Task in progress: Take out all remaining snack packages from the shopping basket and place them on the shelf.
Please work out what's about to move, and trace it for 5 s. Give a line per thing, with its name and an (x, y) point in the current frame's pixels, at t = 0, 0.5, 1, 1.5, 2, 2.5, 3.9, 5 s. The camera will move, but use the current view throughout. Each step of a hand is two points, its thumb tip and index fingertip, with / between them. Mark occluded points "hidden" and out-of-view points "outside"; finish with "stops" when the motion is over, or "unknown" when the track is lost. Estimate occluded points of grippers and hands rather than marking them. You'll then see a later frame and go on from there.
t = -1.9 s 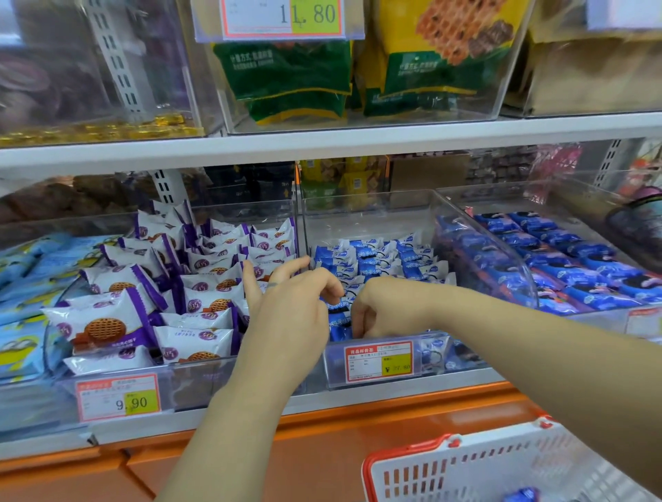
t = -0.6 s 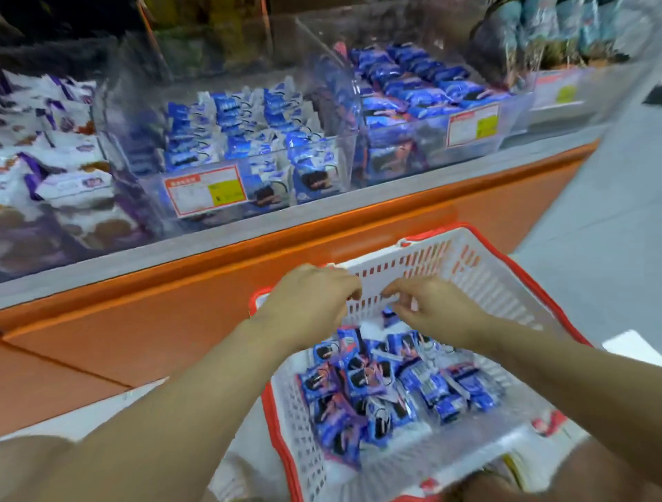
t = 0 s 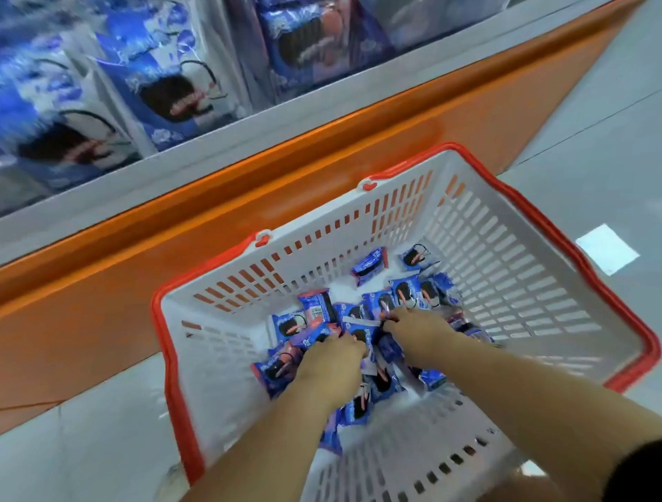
blue and white cookie packet: hidden (388, 304) (310, 199) outside (165, 35) outside (136, 15) (136, 15)
blue and white cookie packet: hidden hidden hidden hidden hidden hidden (391, 286) outside
left hand: (346, 363)/(357, 359) (373, 329)/(370, 294) (290, 218)/(291, 173) outside (137, 14)/(144, 14) outside (358, 319)/(364, 300) outside
right hand: (408, 356)/(387, 326) (406, 311)/(421, 311) (317, 170)/(326, 205) outside outside outside (390, 297)/(386, 284) outside

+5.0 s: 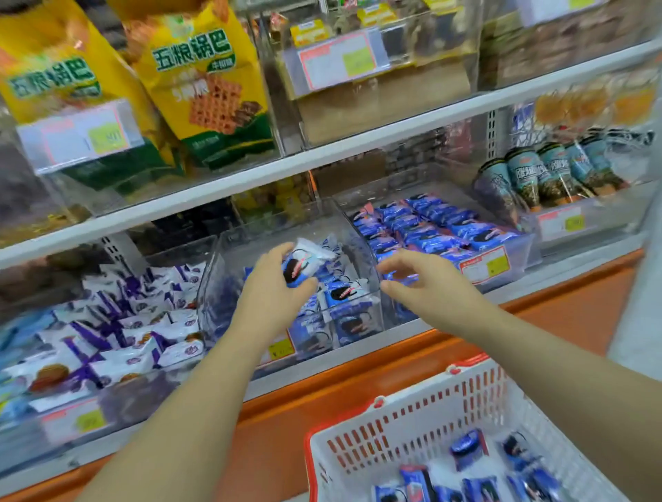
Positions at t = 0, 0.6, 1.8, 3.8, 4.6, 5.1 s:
blue and white cookie packet: (304, 262) (298, 279) (301, 289) hidden (303, 308) (303, 308)
blue and white cookie packet: hidden hidden hidden (531, 490) (434, 381) (302, 315)
left hand: (316, 278)/(292, 243) (303, 291)/(279, 263) (304, 304)/(292, 271) outside (423, 416)/(406, 365) (308, 329)/(305, 278)
right hand: (379, 282)/(374, 270) (345, 305)/(334, 284) (357, 289)/(349, 287) outside (434, 382)/(430, 370) (312, 311)/(309, 275)

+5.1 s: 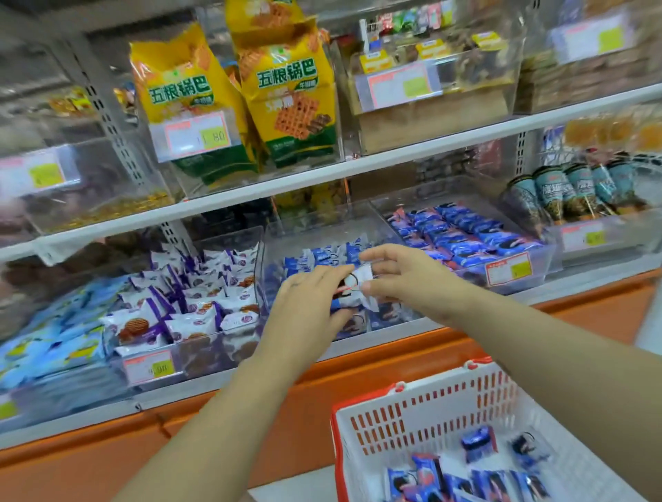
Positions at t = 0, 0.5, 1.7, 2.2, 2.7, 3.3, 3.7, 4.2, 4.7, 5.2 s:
blue and white cookie packet: (354, 289) (306, 295) (300, 303) stops
blue and white cookie packet: hidden hidden hidden hidden hidden (481, 433) (438, 345) (396, 266) (376, 262) (383, 275)
left hand: (353, 305)/(352, 262) (310, 307)/(311, 280) (459, 402)/(465, 397) unknown
right hand: (359, 289)/(356, 261) (394, 301)/(382, 275) (511, 420)/(495, 412) unknown

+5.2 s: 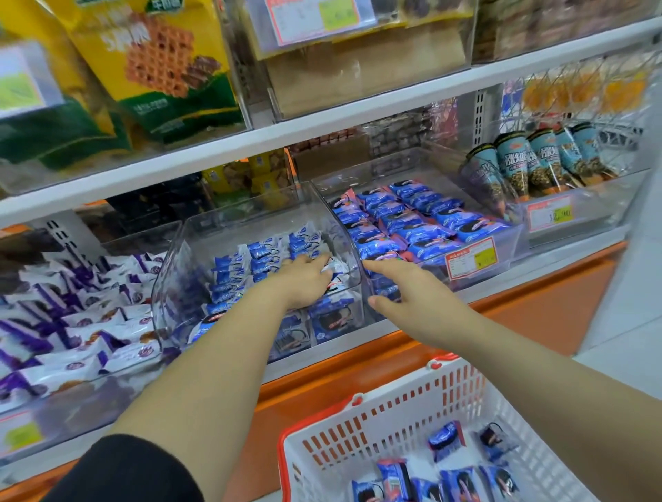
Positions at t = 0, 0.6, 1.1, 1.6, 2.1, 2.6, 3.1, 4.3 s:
blue and white cookie packet: hidden hidden hidden hidden (446, 434) (388, 335) (355, 283) (286, 283)
left hand: (329, 269)/(325, 254) (411, 399)/(423, 390) outside outside (474, 453)/(432, 399) (416, 314)/(386, 319) (352, 315)/(336, 260) (284, 285)/(289, 265)
right hand: (368, 295)/(362, 254) (459, 422)/(442, 413) outside outside (470, 435)/(471, 429) (393, 370)/(388, 341) (352, 297)/(348, 290) (351, 320)/(342, 280)

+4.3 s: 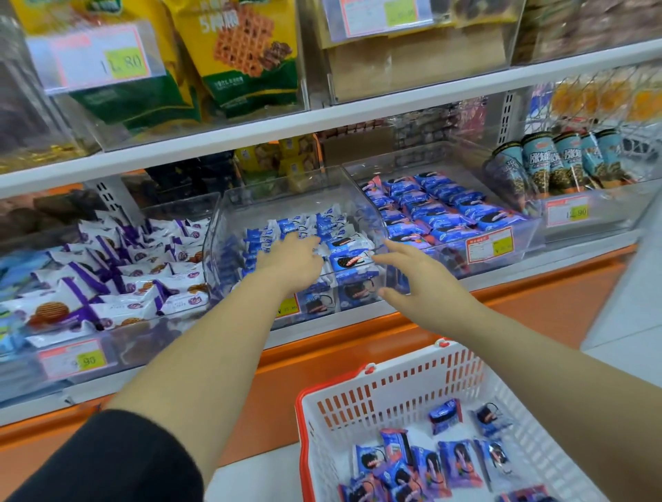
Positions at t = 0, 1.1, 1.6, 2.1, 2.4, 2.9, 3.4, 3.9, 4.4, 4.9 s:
blue and white cookie packet: hidden outside outside (417, 374) (355, 299) (269, 254) (268, 266) (255, 266) stops
left hand: (313, 257)/(317, 241) outside/(422, 493) outside/(423, 489) (422, 390)/(414, 346) (359, 318)/(349, 269) (259, 256)/(265, 224) (250, 264)/(271, 257) (372, 351)/(380, 332) outside/(429, 500) outside
right hand: (377, 289)/(370, 254) outside outside (413, 385)/(439, 389) (354, 296)/(361, 306) (358, 270)/(352, 238) (356, 281)/(350, 253) (438, 403)/(424, 380) outside outside

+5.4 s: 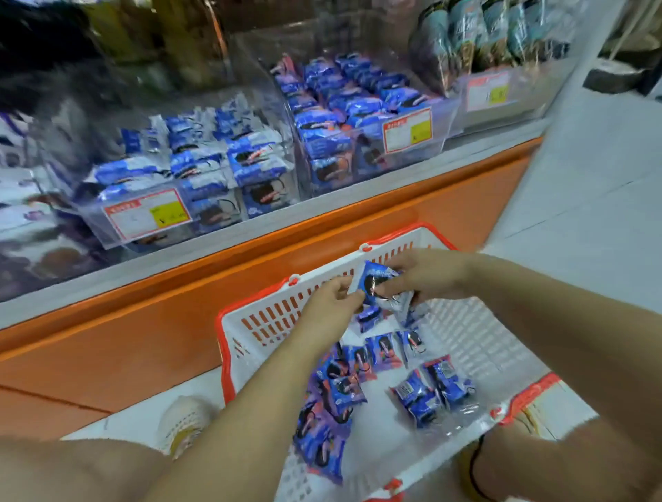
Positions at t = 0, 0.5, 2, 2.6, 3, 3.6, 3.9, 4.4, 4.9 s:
blue and white cookie packet: (381, 287) (291, 142) (247, 116) (245, 121) stops
blue and white cookie packet: (425, 408) (425, 408) (425, 408) (425, 408) (425, 408) (414, 411) (401, 385) (365, 268) (227, 150)
left hand: (363, 290)/(364, 283) (304, 177)/(278, 102) (250, 137)/(252, 108) (252, 108)/(263, 94) (352, 316)/(359, 310) (362, 397)/(368, 390) (359, 373)/(370, 362) (348, 293)/(355, 213) (249, 185)/(219, 100)
right hand: (377, 298)/(379, 293) (285, 146)/(301, 147) (275, 128)/(258, 91) (292, 125)/(282, 103) (411, 329)/(404, 324) (424, 412)/(415, 405) (398, 384)/(400, 381) (341, 246)/(343, 244) (266, 124)/(273, 114)

